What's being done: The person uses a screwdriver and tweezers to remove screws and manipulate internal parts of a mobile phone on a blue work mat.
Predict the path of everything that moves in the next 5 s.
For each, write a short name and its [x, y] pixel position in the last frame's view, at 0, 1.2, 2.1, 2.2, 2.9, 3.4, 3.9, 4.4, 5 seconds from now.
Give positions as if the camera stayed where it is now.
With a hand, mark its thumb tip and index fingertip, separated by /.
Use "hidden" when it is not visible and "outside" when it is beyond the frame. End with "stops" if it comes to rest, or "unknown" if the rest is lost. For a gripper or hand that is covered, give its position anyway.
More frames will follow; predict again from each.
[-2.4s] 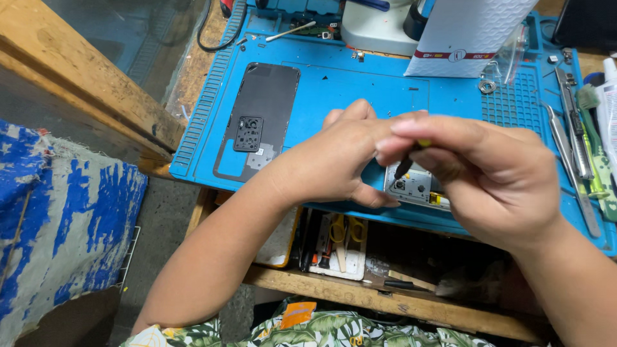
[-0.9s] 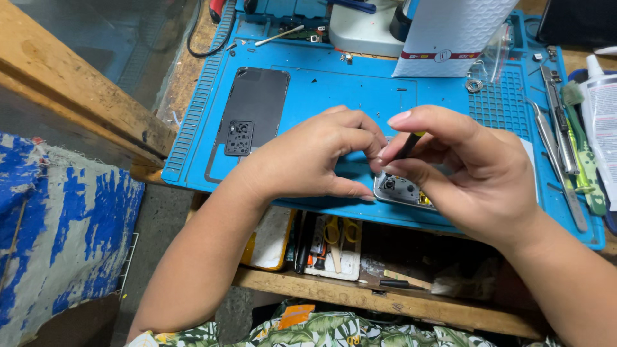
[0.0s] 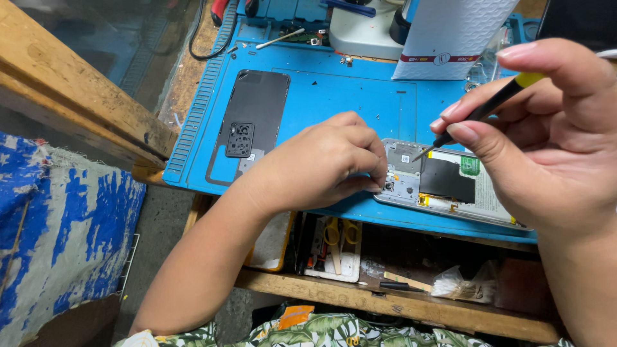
black and yellow precision screwdriver: [477, 114] [409, 137] [396, 153] [396, 152] [417, 133] [398, 147] [400, 140] [410, 141] [423, 146]
left hand: [372, 191]/[376, 182] [365, 126]/[364, 123] [372, 122]/[377, 102] [376, 145]/[389, 102] [403, 155]/[413, 93] [393, 178]/[398, 114] [373, 174]/[379, 165] [372, 169]/[377, 158] [375, 140]/[375, 134]
right hand: [457, 123]/[508, 65] [402, 150]/[412, 99] [408, 144]/[397, 122] [413, 141]/[393, 119] [393, 144]/[396, 108] [415, 147]/[394, 112] [408, 151]/[403, 104] [425, 156]/[410, 111] [422, 155]/[422, 108]

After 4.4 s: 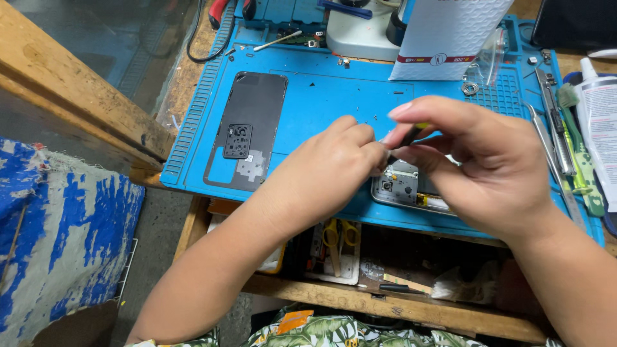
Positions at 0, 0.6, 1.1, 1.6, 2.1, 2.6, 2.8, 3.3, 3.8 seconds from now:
black and yellow precision screwdriver: [405, 141] [417, 146] [408, 161] [413, 156] [419, 148] [414, 148] [409, 147] [411, 151] [415, 151]
left hand: [368, 170]/[373, 159] [371, 141]/[371, 135] [341, 108]/[343, 87] [396, 174]/[411, 82] [409, 174]/[416, 103] [408, 172]/[419, 98] [406, 168]/[418, 97] [376, 174]/[385, 167] [374, 156]/[390, 137]
right hand: [420, 156]/[404, 112] [417, 155]/[416, 108] [412, 177]/[408, 143] [423, 153]/[418, 126] [422, 138]/[426, 111] [418, 156]/[409, 126] [406, 166]/[405, 122] [404, 168]/[406, 122] [406, 173]/[404, 127]

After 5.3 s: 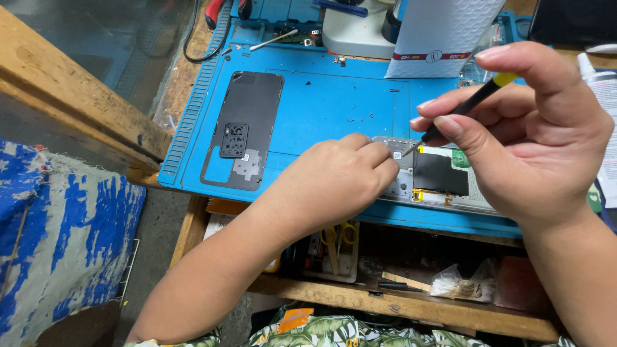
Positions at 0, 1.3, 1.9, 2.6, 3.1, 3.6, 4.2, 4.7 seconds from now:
black and yellow precision screwdriver: [460, 112] [459, 107] [424, 120] [408, 137] [410, 137] [408, 131] [413, 133] [410, 124]
left hand: [372, 181]/[374, 174] [370, 178]/[378, 171] [358, 134]/[366, 126] [347, 107]/[337, 102] [378, 138]/[401, 109] [404, 153]/[393, 135] [410, 154]/[406, 134] [377, 163]/[380, 158]
right hand: [450, 119]/[488, 62] [447, 113]/[483, 63] [416, 130]/[435, 82] [407, 131]/[414, 106] [404, 122]/[415, 95] [413, 131]/[409, 99] [419, 124]/[417, 94] [421, 134]/[412, 88]

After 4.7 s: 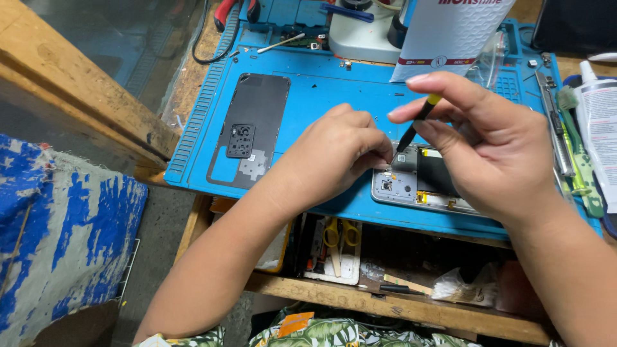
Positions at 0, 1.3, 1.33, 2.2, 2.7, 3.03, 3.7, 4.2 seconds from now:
black and yellow precision screwdriver: [415, 125] [417, 103] [417, 103] [404, 110] [406, 98] [416, 95] [414, 102] [407, 105]
left hand: [381, 163]/[385, 158] [338, 107]/[345, 98] [339, 106]/[346, 97] [396, 131]/[410, 84] [414, 133]/[405, 96] [416, 119]/[416, 81] [410, 125]/[408, 106] [380, 139]/[382, 135]
right hand: [425, 135]/[418, 89] [414, 104]/[418, 67] [414, 105]/[418, 68] [419, 105]/[397, 81] [401, 94]/[394, 71] [396, 103]/[400, 68] [418, 93]/[415, 62] [420, 106]/[416, 63]

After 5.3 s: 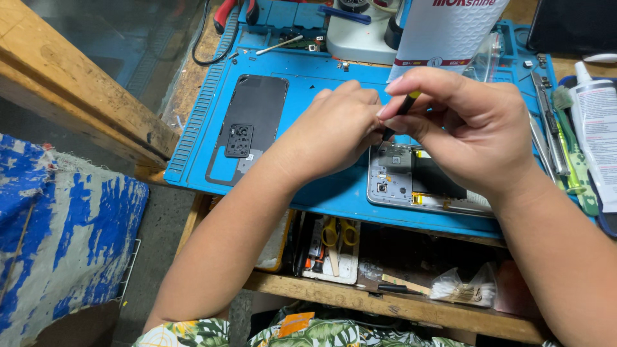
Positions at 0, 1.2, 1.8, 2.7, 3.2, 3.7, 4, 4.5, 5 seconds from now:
black and yellow precision screwdriver: [399, 116] [401, 105] [393, 109] [393, 100] [394, 106] [546, 42] [590, 100] [586, 113] [475, 106]
opened smartphone with exposed battery: [446, 180] [446, 180] [446, 180] [446, 180] [446, 180] [446, 180] [446, 180] [455, 182] [391, 166]
left hand: [379, 138]/[381, 124] [394, 128]/[415, 79] [382, 125]/[401, 63] [394, 127]/[399, 68] [372, 147]/[371, 139] [372, 127]/[371, 122] [325, 85]/[335, 62] [406, 219]/[414, 137] [347, 192]/[363, 123]
right hand: [402, 119]/[397, 87] [389, 105]/[387, 84] [405, 107]/[400, 75] [393, 118]/[386, 70] [394, 113]/[391, 71] [551, 38]/[552, 32] [600, 90]/[604, 73] [582, 120]/[616, 78] [470, 114]/[477, 69]

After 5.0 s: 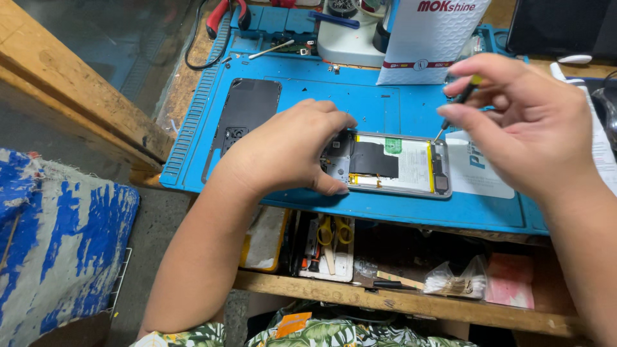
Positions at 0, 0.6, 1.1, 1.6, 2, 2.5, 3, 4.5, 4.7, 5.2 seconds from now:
black and yellow precision screwdriver: [457, 105] [457, 108] [458, 104] [457, 100] [454, 100] [460, 95] [461, 103] [473, 106] stops
left hand: [339, 192]/[352, 124] [331, 190]/[344, 129] [389, 139]/[388, 97] [446, 120]/[444, 74] [449, 122]/[455, 73] [440, 132]/[442, 98] [423, 138]/[424, 134] [409, 108]/[412, 105] [356, 89]/[358, 91] [390, 96]/[382, 87]
right hand: [453, 113]/[457, 71] [454, 90]/[457, 71] [442, 92]/[461, 67] [436, 110]/[457, 72] [452, 103]/[453, 68] [438, 109]/[457, 61] [451, 107]/[463, 62] [462, 104]/[481, 75] [469, 102]/[479, 75] [464, 94]/[481, 66]

